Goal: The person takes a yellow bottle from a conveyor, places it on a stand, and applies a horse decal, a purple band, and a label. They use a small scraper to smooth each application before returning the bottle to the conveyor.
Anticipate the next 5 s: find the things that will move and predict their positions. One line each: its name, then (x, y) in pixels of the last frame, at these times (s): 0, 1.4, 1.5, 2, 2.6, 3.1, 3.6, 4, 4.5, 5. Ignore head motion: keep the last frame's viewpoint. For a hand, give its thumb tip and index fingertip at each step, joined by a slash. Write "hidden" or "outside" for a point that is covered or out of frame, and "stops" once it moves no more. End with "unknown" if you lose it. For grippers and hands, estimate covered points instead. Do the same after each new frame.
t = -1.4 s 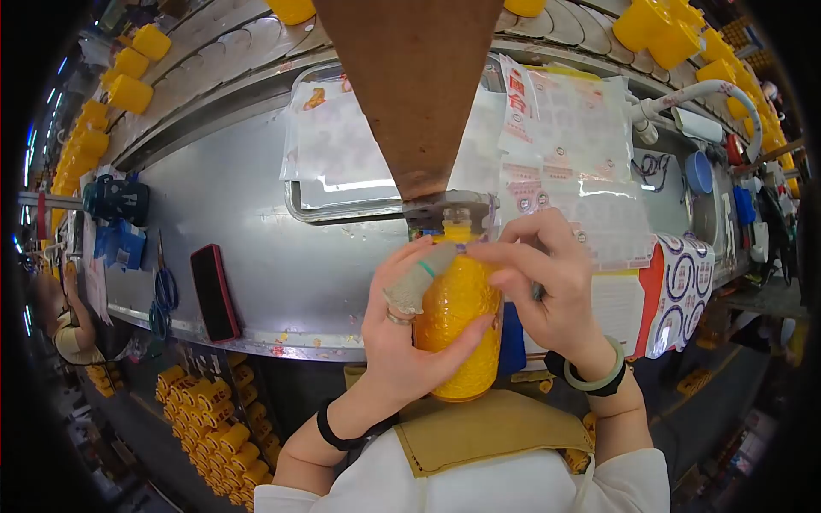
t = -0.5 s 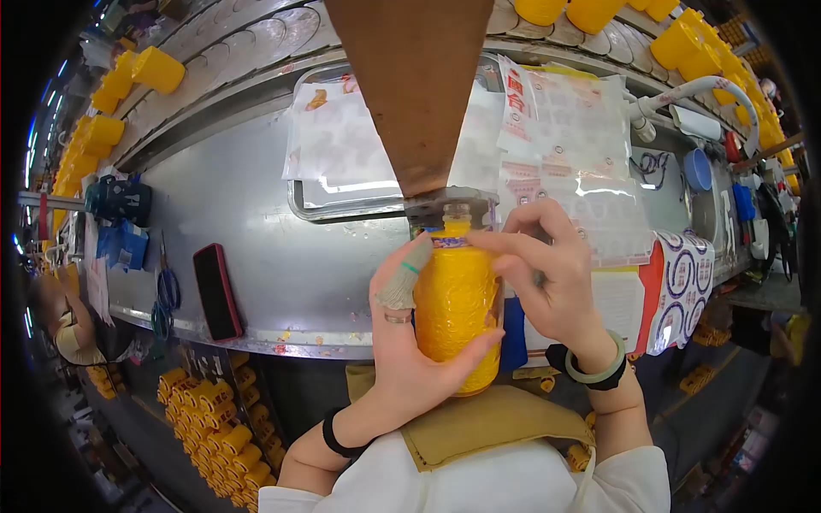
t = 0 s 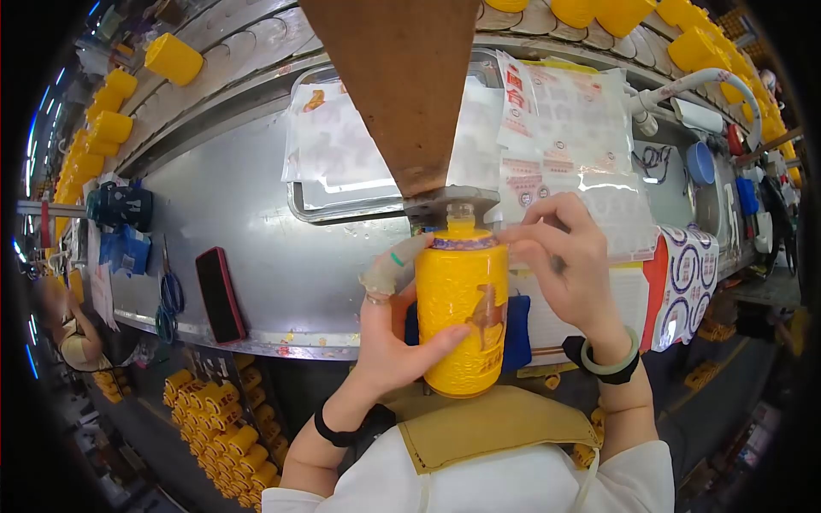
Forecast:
small black and green scraper: (557, 264) (536, 277) (563, 267) (542, 288) (556, 282) (549, 289) (549, 289) (573, 334) hidden hidden
left hand: (468, 325)/(425, 243) (497, 326)/(432, 230) (489, 332)/(424, 229) (475, 331)/(433, 246) (475, 330)/(437, 249) (472, 330)/(432, 243) (427, 312)/(422, 232) (384, 267)/(438, 214) (365, 238)/(423, 220) (376, 234)/(422, 214)
right hand: (517, 247)/(504, 231) (491, 262)/(477, 243) (516, 252)/(505, 233) (496, 271)/(484, 244) (517, 257)/(501, 229) (510, 267)/(491, 242) (514, 268)/(493, 242) (516, 355)/(538, 276) (482, 373)/(447, 342) (477, 373)/(451, 329)

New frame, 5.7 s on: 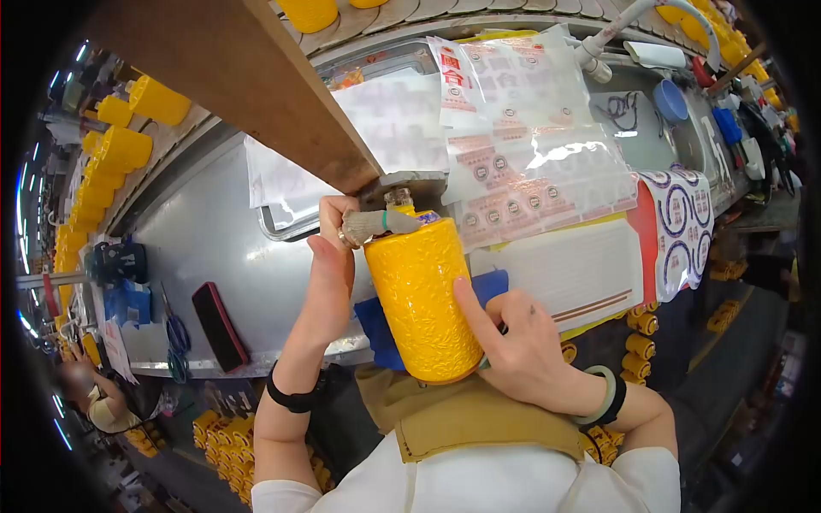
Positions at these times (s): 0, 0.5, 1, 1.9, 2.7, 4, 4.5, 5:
left hand: (302, 235)/(370, 212) (285, 239)/(348, 221) (301, 235)/(363, 220) (336, 285)/(382, 230) (314, 249)/(367, 218) (271, 245)/(338, 224) (304, 246)/(360, 220) (306, 238)/(375, 216)
right hand: (485, 336)/(459, 285) (487, 341)/(452, 292) (478, 353)/(454, 296) (470, 351)/(472, 277) (482, 361)/(476, 291) (481, 350)/(456, 303) (468, 355)/(426, 315) (475, 350)/(459, 280)

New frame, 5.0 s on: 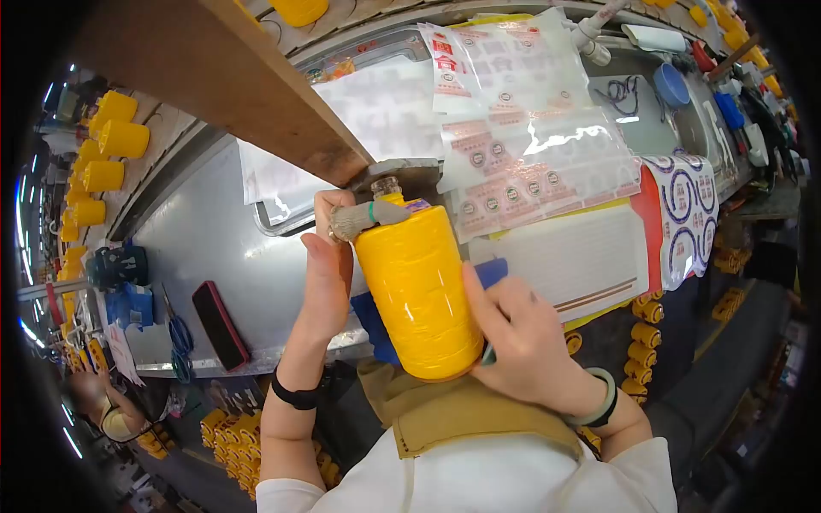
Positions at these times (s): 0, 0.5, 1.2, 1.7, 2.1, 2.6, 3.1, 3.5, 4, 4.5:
small black and green scraper: (489, 353) (492, 338) (496, 321) (506, 340) (492, 375) (487, 382) (502, 339) (535, 216) (426, 164) (422, 177)
left hand: (293, 232)/(367, 207) (309, 221)/(392, 208) (281, 228)/(349, 204) (287, 226)/(374, 221) (301, 230)/(366, 214) (309, 224)/(362, 211) (329, 222)/(371, 209) (397, 298)/(342, 224) (451, 297)/(366, 221) (426, 300)/(366, 218)
right hand: (475, 343)/(455, 271) (452, 356)/(413, 307) (461, 338)/(465, 271) (470, 348)/(480, 276) (476, 356)/(452, 307) (472, 358)/(444, 320) (463, 345)/(484, 267) (536, 226)/(520, 181) (430, 187)/(411, 151) (431, 194)/(402, 168)

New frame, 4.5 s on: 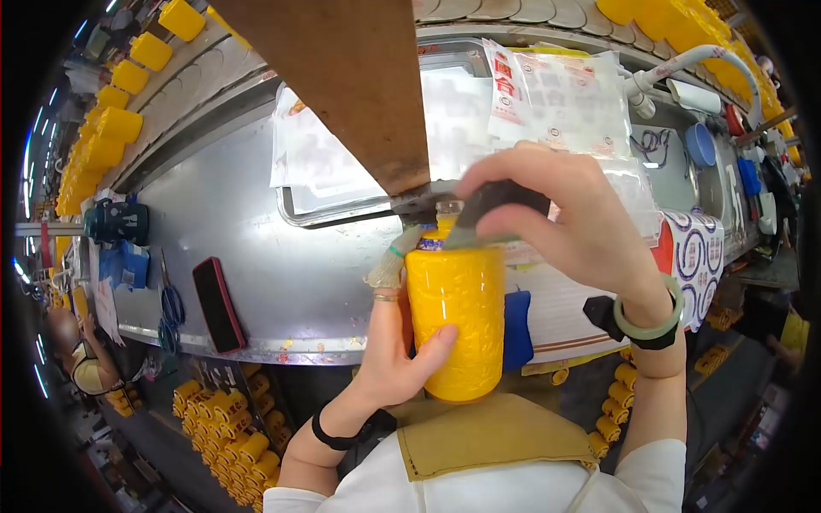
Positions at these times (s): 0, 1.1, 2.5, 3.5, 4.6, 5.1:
small black and green scraper: (494, 210) (498, 210) (549, 278) (553, 321) (570, 292) (603, 241)
left hand: (468, 329)/(413, 233) (485, 319)/(434, 239) (453, 307)/(415, 224) (484, 413)/(481, 343) (452, 388)/(437, 362) (469, 377)/(397, 333)
right hand: (497, 228)/(477, 197) (501, 219)/(476, 187) (554, 284)/(553, 245) (561, 321)/(567, 312) (567, 307)/(570, 291) (588, 232)/(587, 199)

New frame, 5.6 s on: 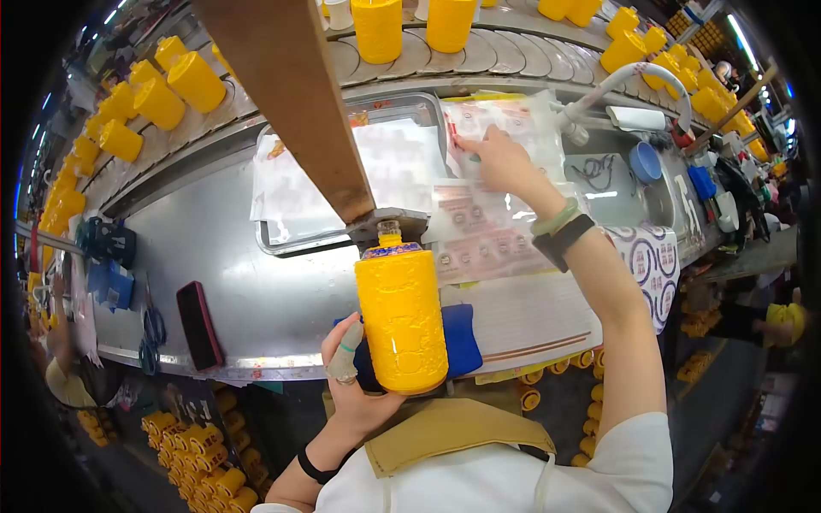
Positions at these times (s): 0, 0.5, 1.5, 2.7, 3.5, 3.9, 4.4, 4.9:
small black and green scraper: (473, 156) hidden hidden (436, 281) (444, 259) (458, 291) stops
red character label decal: (455, 137) (471, 148) (590, 171) (376, 329) (377, 311) stops
left hand: (419, 372)/(360, 323) (422, 370)/(363, 323) (416, 373)/(358, 322) (408, 351)/(349, 277) (406, 341)/(362, 271) (385, 303)/(359, 257) (383, 303)/(357, 255) (378, 299)/(360, 257)
right hand: (480, 163)/(455, 140) (490, 154)/(472, 139) (595, 162)/(609, 159) (407, 293)/(413, 280) (393, 270)/(408, 247) (414, 294)/(423, 249) stops

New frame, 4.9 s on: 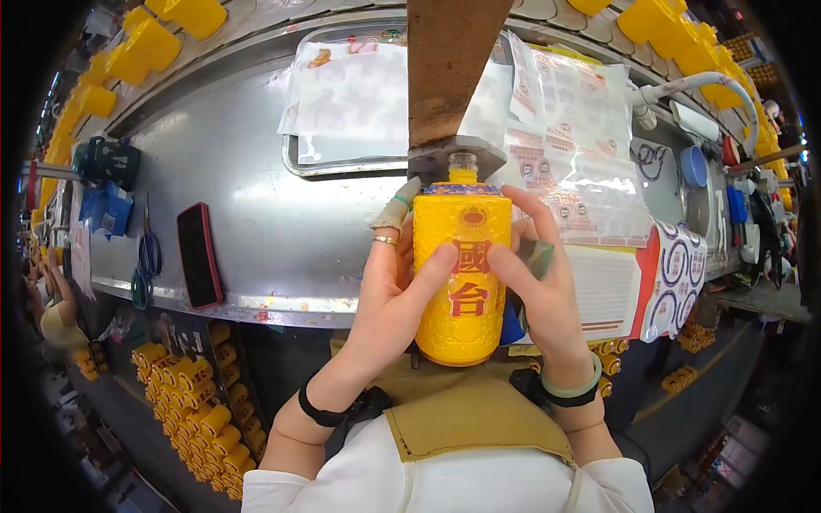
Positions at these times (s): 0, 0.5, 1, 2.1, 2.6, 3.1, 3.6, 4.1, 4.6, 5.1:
small black and green scraper: (536, 258) (536, 259) (537, 257) (536, 256) (541, 239) (538, 222) (469, 224) (546, 183) (538, 246) (538, 256)
left hand: (451, 248)/(425, 191) (450, 249)/(421, 187) (450, 248)/(424, 189) (458, 255)/(420, 185) (467, 266)/(424, 184) (470, 268)/(423, 187) (468, 269)/(425, 191) (459, 251)/(424, 188) (454, 242)/(427, 180) (454, 261)/(419, 186)
right hand: (486, 253)/(502, 194) (483, 256)/(501, 194) (486, 251)/(501, 193) (481, 254)/(501, 195) (485, 241)/(499, 190) (480, 221)/(495, 188) (515, 207)/(480, 176) (560, 175)/(546, 136) (482, 252)/(497, 194) (485, 262)/(503, 193)

